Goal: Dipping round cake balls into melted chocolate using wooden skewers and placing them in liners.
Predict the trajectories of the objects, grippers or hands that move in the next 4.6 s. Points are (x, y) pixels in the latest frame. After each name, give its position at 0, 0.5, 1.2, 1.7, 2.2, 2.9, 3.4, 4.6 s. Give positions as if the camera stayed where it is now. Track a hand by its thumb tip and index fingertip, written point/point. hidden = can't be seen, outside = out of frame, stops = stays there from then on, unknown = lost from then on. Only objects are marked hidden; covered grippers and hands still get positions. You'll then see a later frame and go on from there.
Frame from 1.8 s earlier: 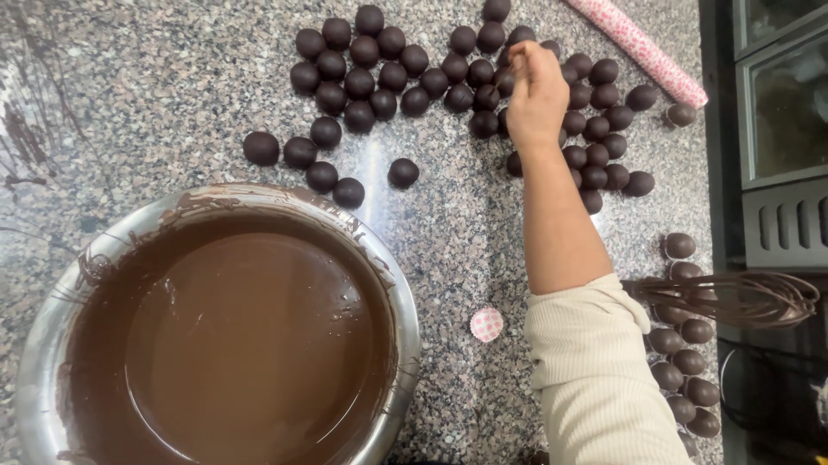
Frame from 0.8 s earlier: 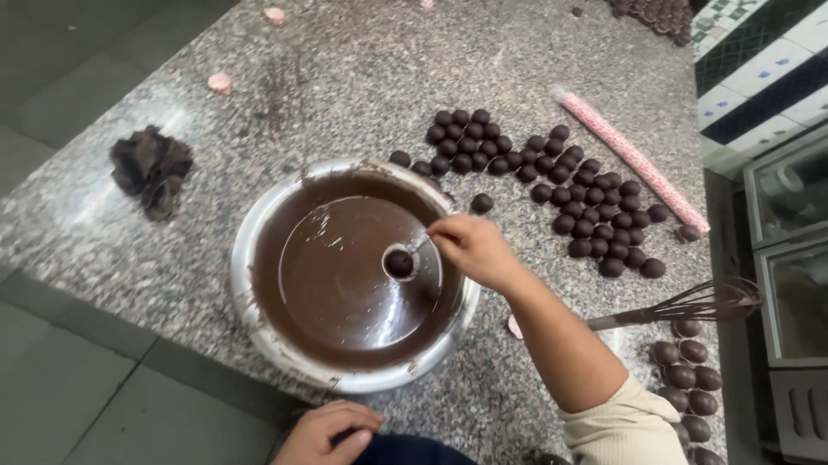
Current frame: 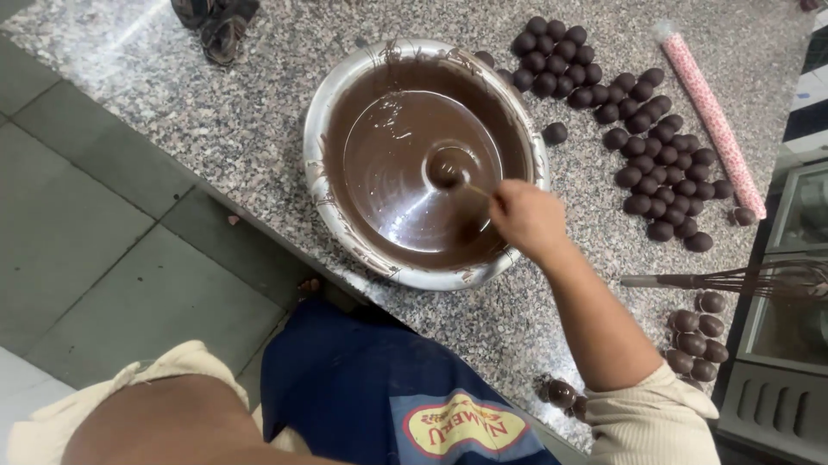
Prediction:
chocolate cake ball: (446, 169) (463, 163) (501, 142) (565, 133) (545, 119) (547, 123) (555, 124) (579, 127)
wooden skewer: (477, 190) (485, 188) (530, 195) (564, 194) (555, 183) (558, 184) (567, 182) (575, 188)
right hand: (495, 199)/(505, 203) (498, 199)/(509, 204) (544, 224)/(540, 233) (576, 230)/(553, 237) (562, 216)/(548, 219) (563, 218)/(560, 215) (570, 221)/(572, 216) (582, 223)/(564, 227)

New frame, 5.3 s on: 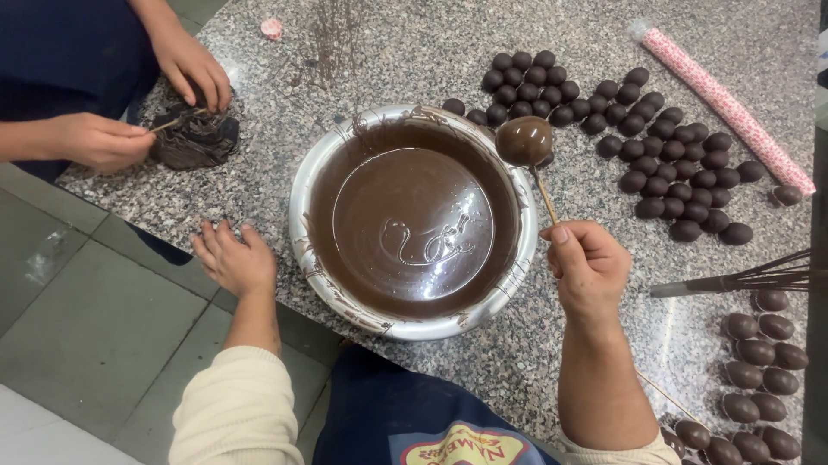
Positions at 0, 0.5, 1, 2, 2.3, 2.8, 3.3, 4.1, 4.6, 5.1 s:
chocolate cake ball: (524, 141) (497, 180) (491, 186) (495, 191) (471, 206) (484, 215) stops
wooden skewer: (546, 198) (523, 228) (516, 230) (519, 234) (497, 246) (509, 255) (507, 256) (496, 256) (500, 260) (504, 258)
right hand: (562, 232)/(551, 236) (533, 258)/(534, 255) (530, 262)/(528, 257) (531, 267)/(528, 264) (514, 277)/(511, 274) (522, 283)/(519, 279) stops

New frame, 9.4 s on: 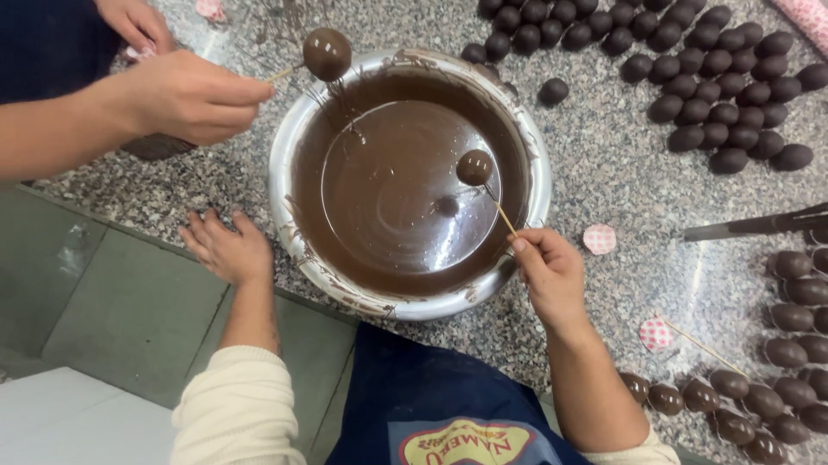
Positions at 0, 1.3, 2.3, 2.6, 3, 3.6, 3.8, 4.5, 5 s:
chocolate cake ball: (475, 168) (464, 175) (474, 172) (485, 168) (486, 166) (486, 168) (462, 179) (470, 173) (476, 175)
right hand: (517, 239)/(511, 237) (517, 247)/(511, 243) (520, 244)/(512, 243) (526, 240)/(515, 243) (532, 242)/(516, 248) (534, 250)/(519, 255) (516, 252)/(510, 251) (515, 247)/(512, 244) (522, 249)/(517, 243)

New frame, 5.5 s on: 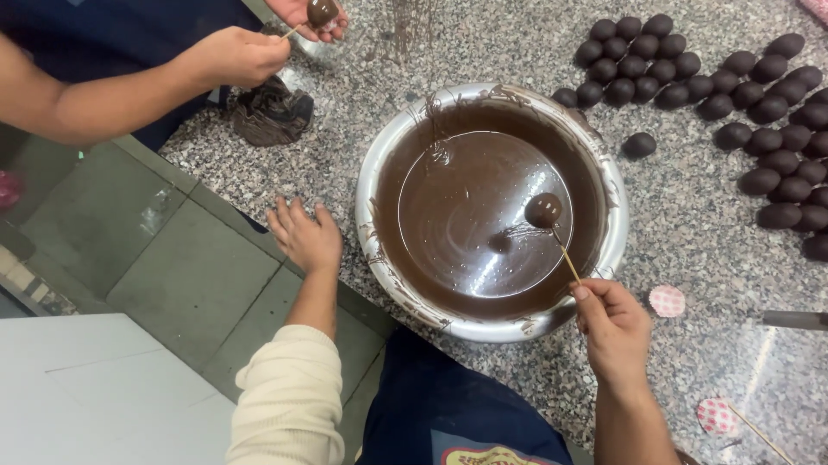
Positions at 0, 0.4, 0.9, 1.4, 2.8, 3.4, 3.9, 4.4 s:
chocolate cake ball: (543, 211) (545, 211) (543, 210) (537, 212) (535, 215) (534, 213) (525, 217) (525, 217)
wooden skewer: (567, 257) (569, 260) (567, 260) (560, 259) (557, 261) (557, 260) (549, 263) (549, 262)
right hand: (579, 293)/(574, 287) (584, 294)/(580, 287) (580, 293)/(575, 287) (573, 290)/(568, 285) (569, 293)/(562, 287) (573, 296)/(564, 289) (566, 296)/(559, 290) (562, 293)/(556, 288)

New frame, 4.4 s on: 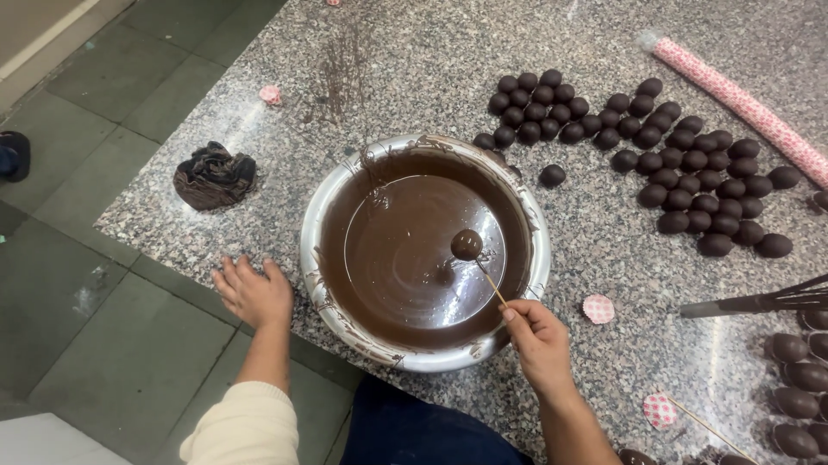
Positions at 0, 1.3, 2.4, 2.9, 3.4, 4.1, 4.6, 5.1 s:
chocolate cake ball: (466, 245) (467, 247) (468, 242) (478, 235) (478, 233) (471, 237) (464, 240) (472, 238)

